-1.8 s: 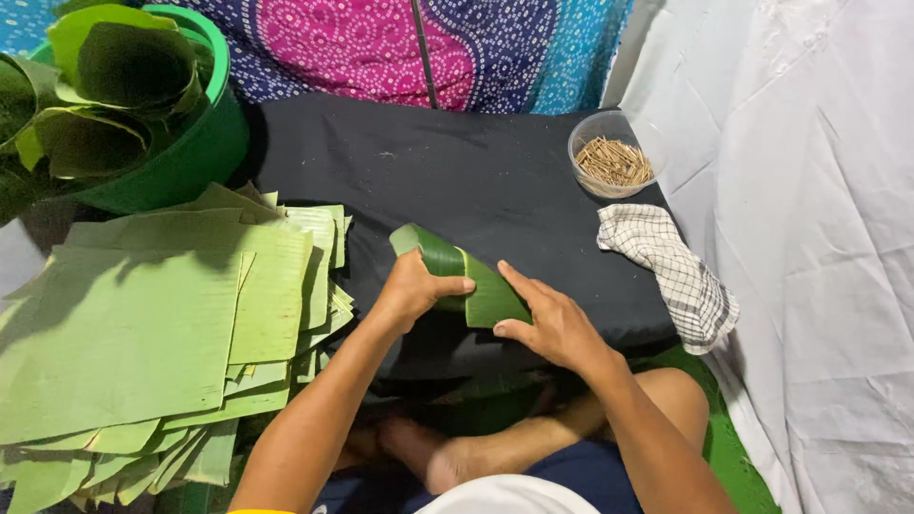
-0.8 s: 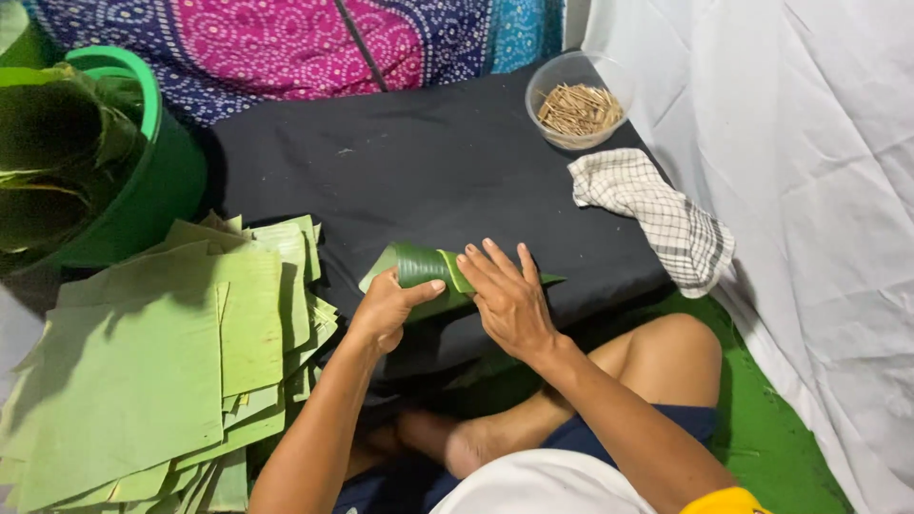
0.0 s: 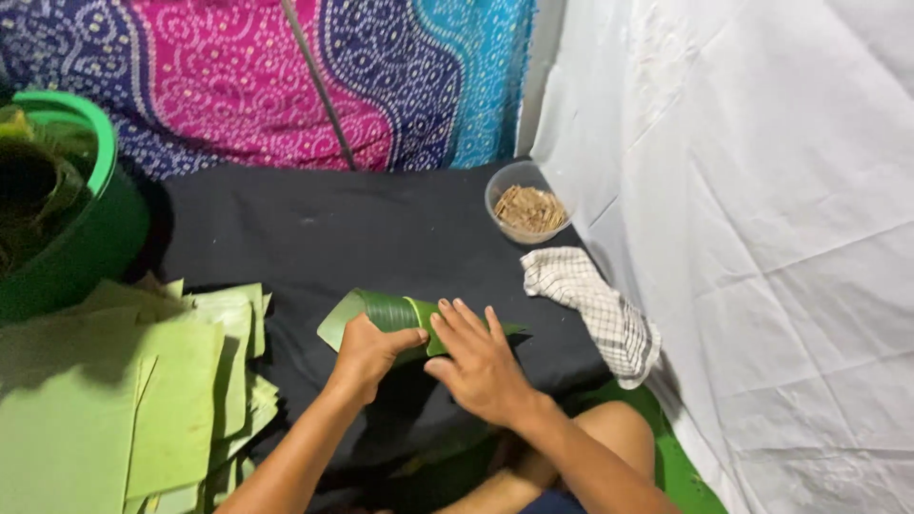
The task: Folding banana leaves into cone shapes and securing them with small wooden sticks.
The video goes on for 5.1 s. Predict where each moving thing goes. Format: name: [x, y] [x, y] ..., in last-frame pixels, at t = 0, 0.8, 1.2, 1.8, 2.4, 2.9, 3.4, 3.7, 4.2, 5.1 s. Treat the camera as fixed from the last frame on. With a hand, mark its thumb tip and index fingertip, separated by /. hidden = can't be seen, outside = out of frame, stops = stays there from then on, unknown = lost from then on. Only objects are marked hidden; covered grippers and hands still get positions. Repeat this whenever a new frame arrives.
banana leaf rolled into a cone: [411, 321] [453, 273] [451, 278] [391, 307] [358, 312] [365, 324] [362, 337] [363, 342] [368, 351] [380, 351]
small wooden stick: hidden hidden hidden [426, 321] [410, 357] [403, 336] [405, 345] [405, 351] [408, 353] [413, 358]
left hand: [425, 333]/[421, 324] [463, 282]/[459, 277] [461, 287]/[458, 284] [405, 313]/[399, 306] [370, 314]/[364, 317] [380, 337]/[374, 334] [386, 354]/[377, 345] [393, 367]/[389, 353] [393, 371]/[385, 363] [381, 355]/[381, 346]
right hand: [439, 355]/[441, 313] [533, 220]/[534, 213] [534, 217]/[524, 211] [440, 329]/[442, 319] [418, 356]/[416, 344] [412, 344]/[412, 332] [416, 353]/[415, 345] [416, 356]/[417, 348] [421, 363]/[421, 357] [422, 366]/[419, 356]

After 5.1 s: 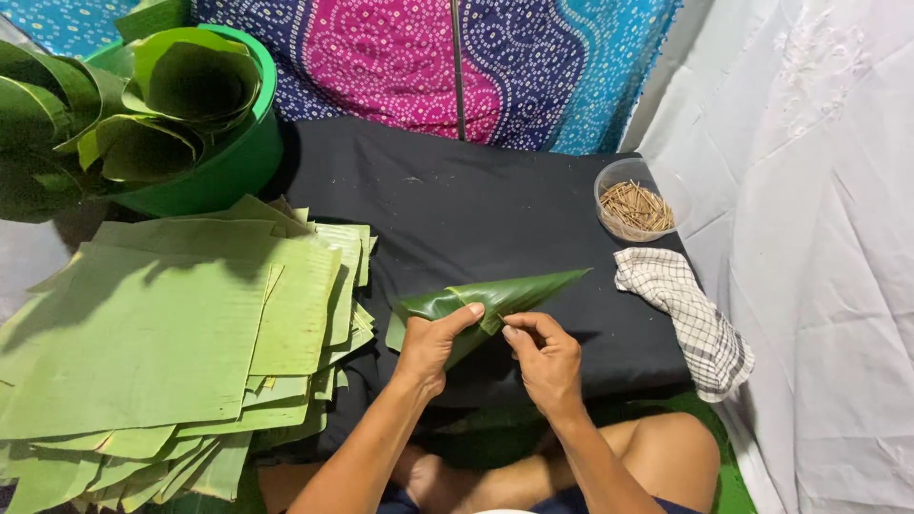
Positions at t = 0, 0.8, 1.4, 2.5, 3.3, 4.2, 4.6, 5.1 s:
banana leaf rolled into a cone: [474, 304] [464, 309] [487, 283] [467, 297] [503, 298] [512, 292] [482, 287] [495, 299]
small wooden stick: [500, 318] [491, 330] [503, 313] [476, 341] hidden hidden hidden hidden
left hand: [476, 308]/[475, 301] [473, 310]/[466, 315] [375, 245]/[354, 227] [458, 279]/[458, 257] [448, 308]/[485, 271] [492, 329]/[499, 296] [457, 296]/[474, 257] [457, 292]/[476, 250]
right hand: [508, 327]/[505, 318] [509, 321]/[527, 310] [516, 338]/[515, 308] [500, 368]/[491, 343] [518, 347]/[532, 264] [529, 342]/[542, 301] [521, 332]/[508, 285] [516, 343]/[530, 265]

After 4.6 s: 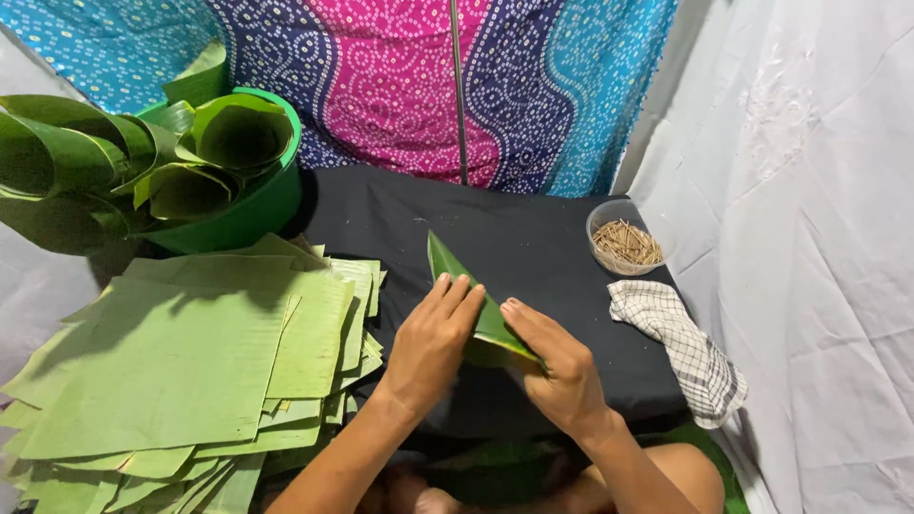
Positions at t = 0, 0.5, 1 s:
right hand: [520, 354]/[506, 309] [513, 362]/[526, 290] [508, 331]/[495, 314]

